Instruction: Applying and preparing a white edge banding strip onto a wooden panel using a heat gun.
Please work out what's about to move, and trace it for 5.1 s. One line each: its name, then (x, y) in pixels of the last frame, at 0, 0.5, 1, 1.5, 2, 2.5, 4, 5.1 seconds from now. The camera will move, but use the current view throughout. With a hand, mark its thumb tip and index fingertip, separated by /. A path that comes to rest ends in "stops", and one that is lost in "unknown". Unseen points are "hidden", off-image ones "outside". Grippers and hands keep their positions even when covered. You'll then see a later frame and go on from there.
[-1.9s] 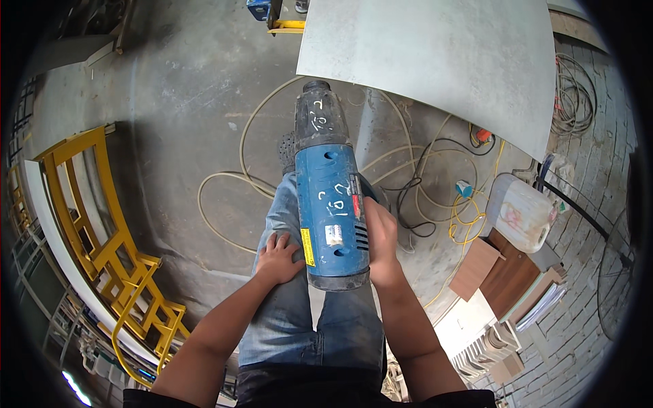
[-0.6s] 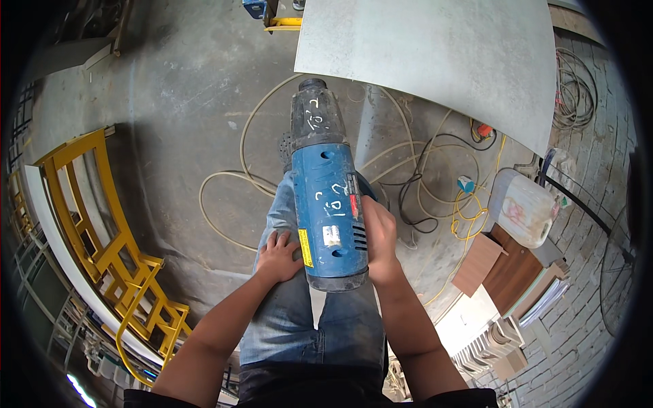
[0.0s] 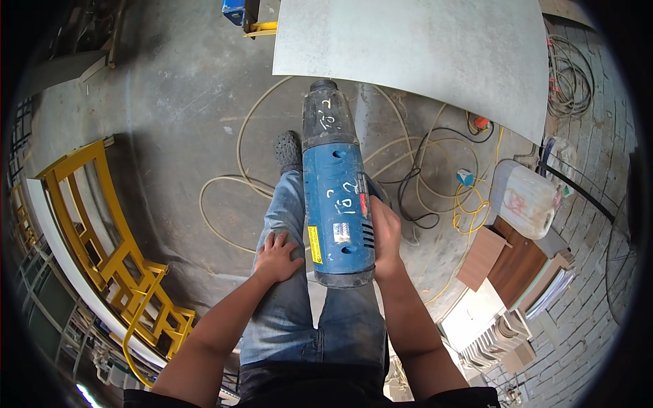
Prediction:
blue heat gun: (336, 192) (350, 196) (364, 196) (385, 194) (403, 194) (425, 196) (475, 198) (507, 198)
right hand: (344, 230)/(356, 210) (359, 229)/(371, 214) (372, 228)/(385, 214) (395, 222)/(404, 206) (410, 224)/(420, 205) (429, 223)/(437, 215) (471, 220)/(476, 219) (506, 216)/(508, 203)

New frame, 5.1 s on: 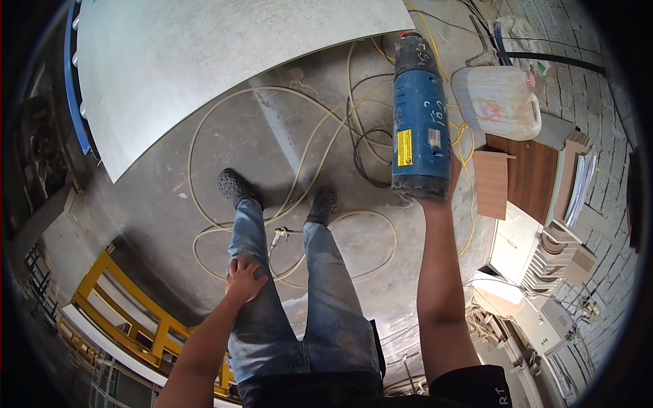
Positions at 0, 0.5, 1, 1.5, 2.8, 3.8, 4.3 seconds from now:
blue heat gun: (420, 120) (410, 126) (324, 170) (240, 216) (170, 249) (199, 233) (271, 210)
right hand: (431, 145)/(428, 125) (416, 152)/(416, 133) (348, 194)/(356, 190) (274, 225)/(274, 221) (199, 260)/(189, 247) (223, 246)/(218, 233) (280, 261)/(286, 233)

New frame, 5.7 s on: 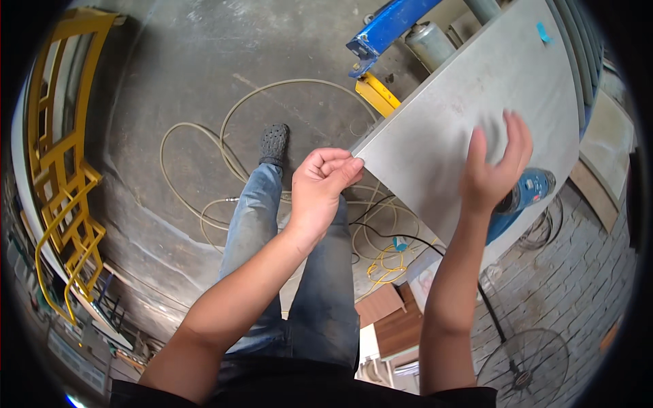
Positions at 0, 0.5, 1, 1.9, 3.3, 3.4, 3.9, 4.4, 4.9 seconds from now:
blue heat gun: (522, 194) (522, 194) (522, 194) (522, 194) (522, 194) (522, 194) (522, 194) (496, 216) (501, 220)
white edge banding strip: (393, 196) (395, 200) (365, 176) (372, 180) (415, 264) (417, 265) (405, 270) (398, 267) (396, 287)
left hand: (354, 164)/(348, 156) (326, 163)/(315, 152) (340, 193)/(332, 180) (340, 197)/(329, 194) (383, 289)/(379, 264) (403, 285)/(398, 257) (398, 288)/(396, 268) (378, 293)/(379, 282) (373, 314)/(375, 307)
right hand: (480, 130)/(507, 112) (461, 78)/(473, 59) (459, 75)/(471, 57) (456, 71)/(469, 51) (396, 299)/(393, 299) (396, 302)/(394, 304) (430, 284)/(431, 272) (462, 277)/(459, 272) (519, 242)/(520, 240)

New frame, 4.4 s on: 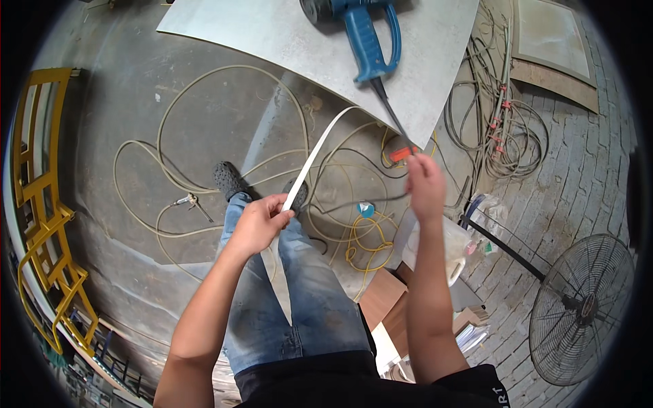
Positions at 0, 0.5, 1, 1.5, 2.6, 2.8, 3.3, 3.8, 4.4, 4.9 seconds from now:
blue heat gun: (359, 22) (379, 27) stops
white edge banding strip: (305, 171) (317, 204) (339, 222) (356, 240) (381, 270) (402, 271) (336, 243) (281, 246) (218, 156) (234, 213)
left hand: (290, 215)/(290, 202) (294, 252)/(298, 242) (314, 276)/(313, 261) (329, 142)/(342, 102) (314, 305)/(320, 304) (305, 320)/(311, 320) (243, 287)/(241, 288) (195, 298)/(208, 292) (201, 237)/(228, 236) (234, 243)/(247, 228)
right hand: (410, 156)/(405, 157) (474, 94)/(477, 96) (370, 138)/(372, 150) (393, 169)/(397, 180) (435, 222)/(433, 215) (461, 217)/(458, 209) (461, 187)/(459, 174) (421, 153)/(414, 141) (245, 274)/(230, 271) (249, 275)/(236, 270)

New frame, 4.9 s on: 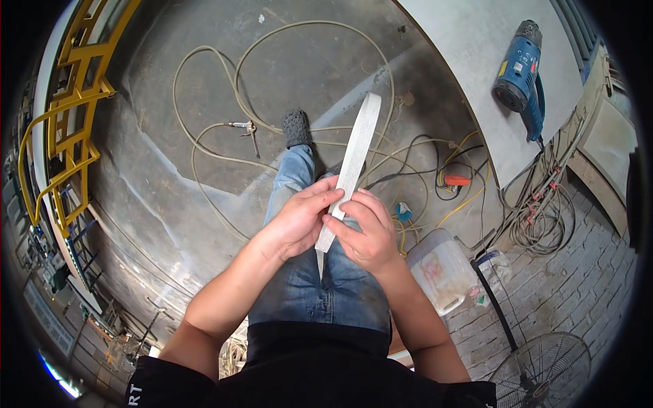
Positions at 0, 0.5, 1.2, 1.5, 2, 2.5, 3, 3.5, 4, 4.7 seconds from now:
white edge banding strip: (354, 161) (374, 162) (350, 132) (360, 129) (334, 123) (310, 154) (317, 154) (339, 198) (357, 200) (401, 218)
left hand: (340, 188)/(353, 180) (359, 197)/(365, 179) (345, 168)/(353, 154) (335, 156)/(350, 145) (355, 173)/(354, 151) (326, 126)/(329, 116) (335, 145)/(340, 166) (317, 153)/(331, 167) (330, 139)/(349, 155) (390, 207)/(391, 198)
right hand: (337, 225)/(331, 215) (350, 228)/(345, 219) (345, 214)/(352, 204) (344, 213)/(349, 206) (341, 213)/(345, 215) (349, 233)/(347, 238) (336, 210)/(338, 215) (348, 223)/(352, 227) (364, 225)/(367, 223) (406, 240)/(408, 237)

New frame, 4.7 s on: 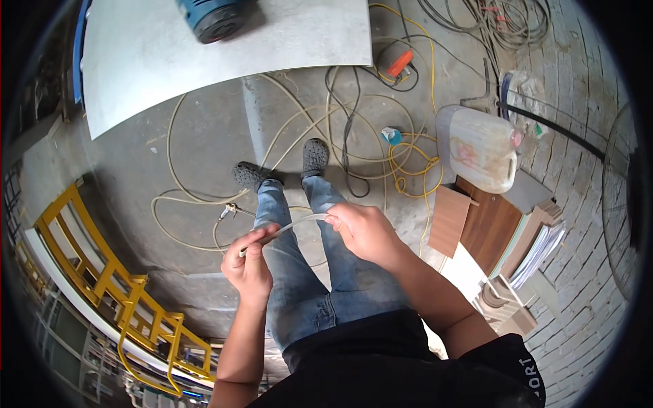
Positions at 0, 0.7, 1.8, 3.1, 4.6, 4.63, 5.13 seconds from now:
blue heat gun: (216, 16) (216, 16) (216, 16) outside hidden hidden hidden
large light grey wooden panel: (209, 43) (209, 43) (209, 43) (185, 22) (149, 30) (150, 30) (148, 37)
white edge banding strip: (291, 224) (403, 251) hidden hidden hidden hidden hidden
left hand: (250, 246)/(256, 230) (280, 238)/(277, 229) (185, 118)/(207, 115) (146, 174)/(153, 167) (135, 170)/(146, 171) (135, 169)/(146, 170) (104, 188)/(116, 190)
right hand: (332, 222)/(332, 216) (400, 255)/(400, 255) (283, 12)/outside outside outside outside outside

